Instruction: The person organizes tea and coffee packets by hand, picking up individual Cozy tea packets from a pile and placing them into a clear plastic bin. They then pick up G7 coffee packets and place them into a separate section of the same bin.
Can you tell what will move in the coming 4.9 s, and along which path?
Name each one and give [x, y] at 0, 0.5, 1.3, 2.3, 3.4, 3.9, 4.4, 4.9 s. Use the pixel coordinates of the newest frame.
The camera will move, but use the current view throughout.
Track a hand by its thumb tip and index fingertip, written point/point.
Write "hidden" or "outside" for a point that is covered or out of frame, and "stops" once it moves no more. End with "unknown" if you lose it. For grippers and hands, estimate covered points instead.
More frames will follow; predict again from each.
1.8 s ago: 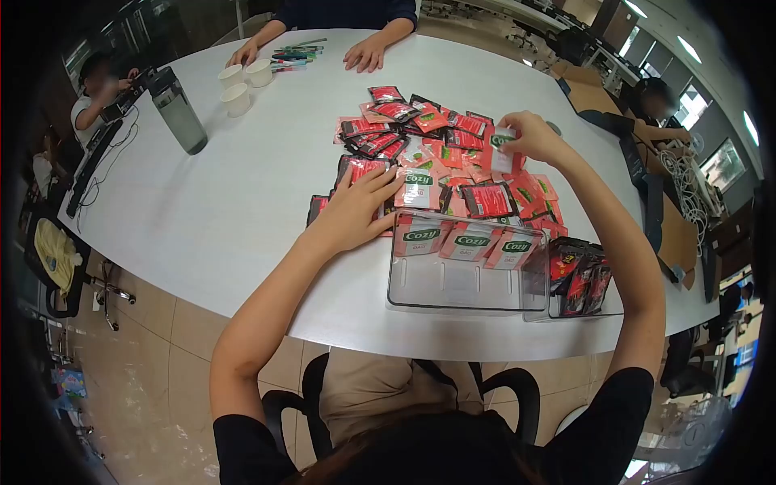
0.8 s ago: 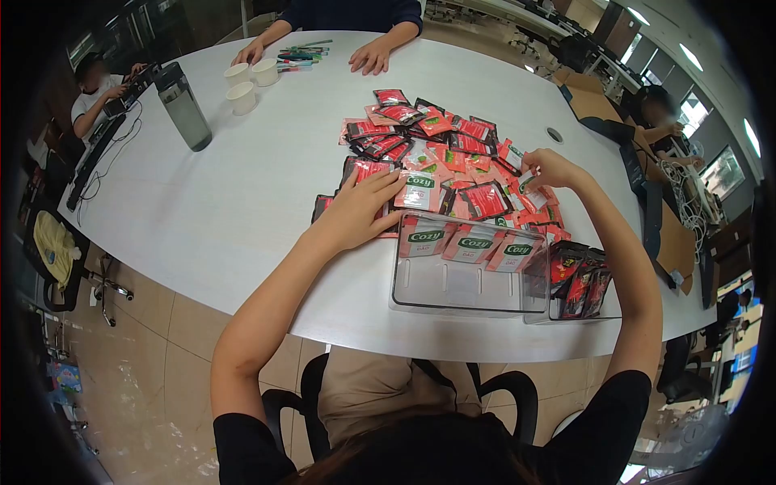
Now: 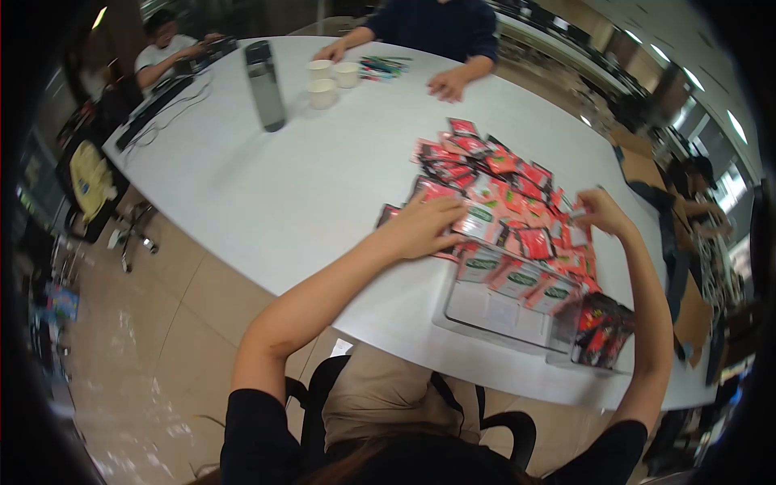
red Cozy tea packet: [572, 221] [494, 163] [484, 150] [494, 263] [477, 267] stops
red Cozy tea packet: hidden [482, 182] [433, 176] [432, 175] [435, 185] [436, 186] [453, 181] [503, 350]
red Cozy tea packet: [572, 226] [477, 181] [426, 175] [416, 172] [414, 172] [416, 173] [419, 185] [466, 368]
left hand: [458, 240]/[465, 209] [463, 195]/[454, 152] [435, 165]/[455, 171] [432, 171]/[430, 162] [435, 173]/[432, 169] [434, 175]/[432, 169] [459, 195]/[452, 176] [482, 360]/[504, 334]
right hand: [578, 224]/[586, 212] [496, 169]/[509, 163] [476, 152]/[479, 144] [494, 292]/[478, 272] [502, 294]/[490, 281] [477, 318]/[478, 309] [510, 291]/[523, 272] [524, 347]/[519, 328]

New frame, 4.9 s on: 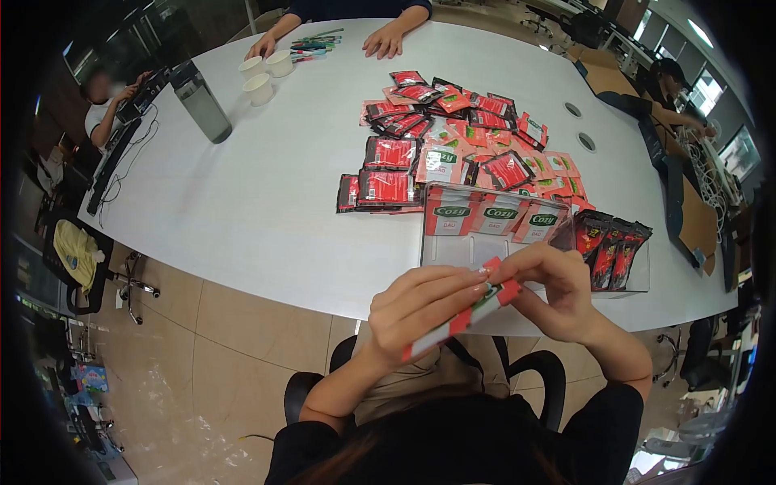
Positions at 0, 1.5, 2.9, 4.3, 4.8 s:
red Cozy tea packet: [485, 297] [497, 217] stops
red Cozy tea packet: [449, 325] [376, 246] [381, 246] [387, 250] [399, 281]
left hand: [468, 312]/[480, 279] [392, 257]/[375, 224] [395, 258]/[378, 225] [401, 259]/[389, 239] [396, 281]/[399, 275]
right hand: [508, 289]/[496, 269] [517, 270]/[484, 235] [513, 238]/[520, 225] [492, 255]/[496, 230] [498, 269]/[494, 243]

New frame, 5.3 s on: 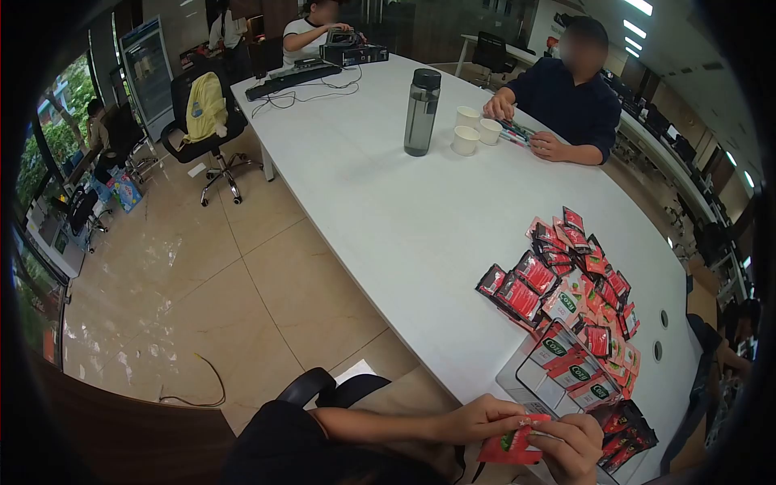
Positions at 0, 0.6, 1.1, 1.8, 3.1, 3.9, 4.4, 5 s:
red Cozy tea packet: [514, 440] [589, 391] [594, 392] stops
pink Cozy tea packet: [563, 304] [563, 304] [563, 304] [563, 304] [563, 304] [566, 301] [575, 296] [577, 290]
left hand: [523, 422]/[524, 428] outside outside unknown
right hand: [543, 443]/[541, 435] [598, 413]/[599, 394] [610, 397]/[619, 388] [567, 413]/[580, 398] [599, 426]/[607, 411] [560, 314]/[579, 278] [583, 293]/[584, 284] [578, 301]/[586, 289]

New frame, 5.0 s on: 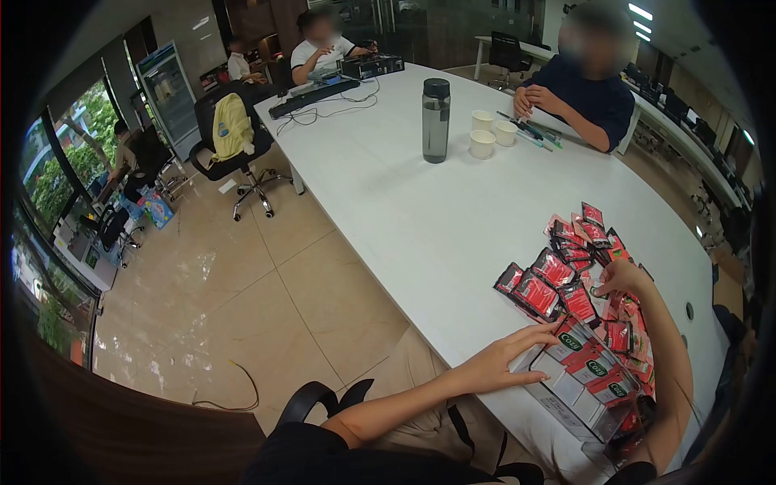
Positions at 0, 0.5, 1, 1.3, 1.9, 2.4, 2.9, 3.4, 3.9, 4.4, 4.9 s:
pink Cozy tea packet: [597, 285] [617, 278] [636, 288] [650, 285] [664, 276] [660, 321] [646, 346] [649, 317] [534, 409] [543, 392] [563, 380]
pink Cozy tea packet: hidden [613, 279] [632, 289] [645, 285] [660, 274] [656, 320] [645, 350] [647, 320] [526, 411] [534, 394] [535, 380]
pink Cozy tea packet: hidden hidden [629, 290] [641, 285] [657, 269] [652, 318] [644, 352] [646, 321] [521, 412] [528, 395] [527, 381]
right hand: [598, 296]/[606, 284] [624, 271]/[627, 265] [641, 281]/[645, 274] [654, 277]/[659, 275] [670, 269]/[675, 257] [662, 316]/[661, 298] [644, 354]/[649, 341] [679, 321]/[681, 307] [548, 427]/[548, 409] [557, 403]/[554, 387] [581, 382]/[590, 348]

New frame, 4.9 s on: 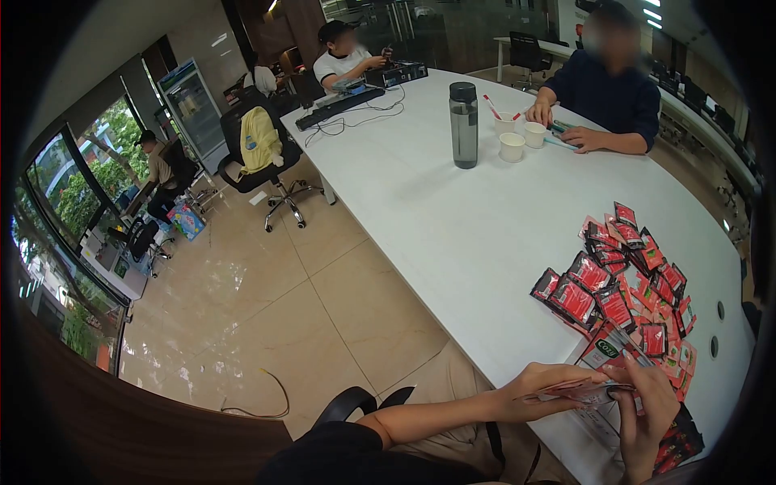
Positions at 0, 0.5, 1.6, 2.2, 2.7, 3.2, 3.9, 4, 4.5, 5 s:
pink Cozy tea packet: [600, 389] [624, 354] [609, 351] [602, 355] stops
pink Cozy tea packet: [572, 390] [556, 346] [551, 332] [549, 356] [650, 345] [657, 348] [632, 380] [632, 374] [624, 379] [626, 378]
pink Cozy tea packet: [564, 392] [544, 350] [548, 340] [545, 360] [548, 355] [550, 350] [556, 344] [556, 344] [562, 347] [563, 349]
left hand: [577, 410]/[599, 371] [557, 355]/[569, 321] [565, 344]/[570, 315] [563, 364]/[575, 341] [549, 351]/[560, 336] [554, 343]/[566, 330] [561, 345]/[571, 324] [559, 345]/[570, 324] [567, 360]/[572, 336] [568, 365]/[564, 342]
right hand: [617, 391]/[628, 356] [650, 366]/[649, 354] [621, 364]/[630, 358] [599, 374]/[616, 358] [668, 368]/[671, 346] [679, 373]/[677, 352] [641, 386]/[642, 382] [643, 382]/[644, 379] [641, 383]/[652, 360] [589, 411]/[599, 400]

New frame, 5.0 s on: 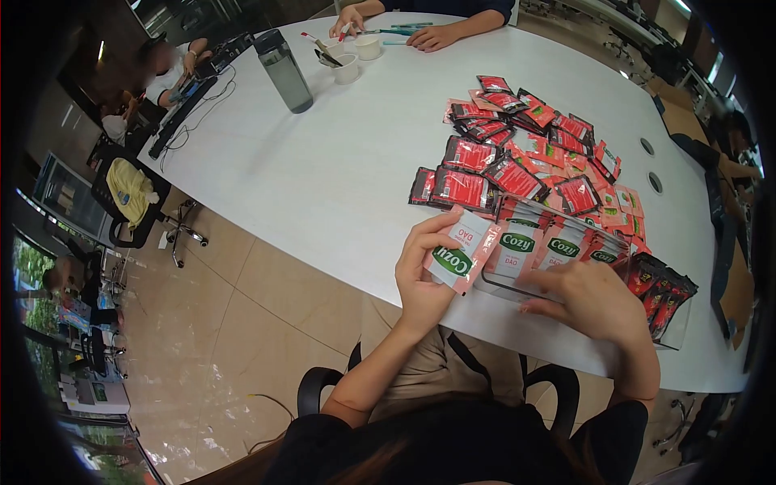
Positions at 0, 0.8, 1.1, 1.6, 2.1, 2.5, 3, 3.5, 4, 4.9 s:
pink Cozy tea packet: [461, 251] [466, 255] [481, 272] [505, 289] [634, 260] [597, 268] [599, 266] stops
left hand: [478, 264]/[458, 243] [480, 269]/[465, 247] [487, 289]/[486, 278] [471, 303]/[389, 252] outside unknown
right hand: [529, 305]/[538, 287] [528, 304]/[534, 265] [517, 285]/[512, 238] [524, 305]/[522, 275] [638, 266]/[642, 243] [607, 281]/[608, 261] [608, 278]/[614, 253] [574, 288]/[592, 268] [563, 291]/[582, 272] [571, 293]/[590, 281]

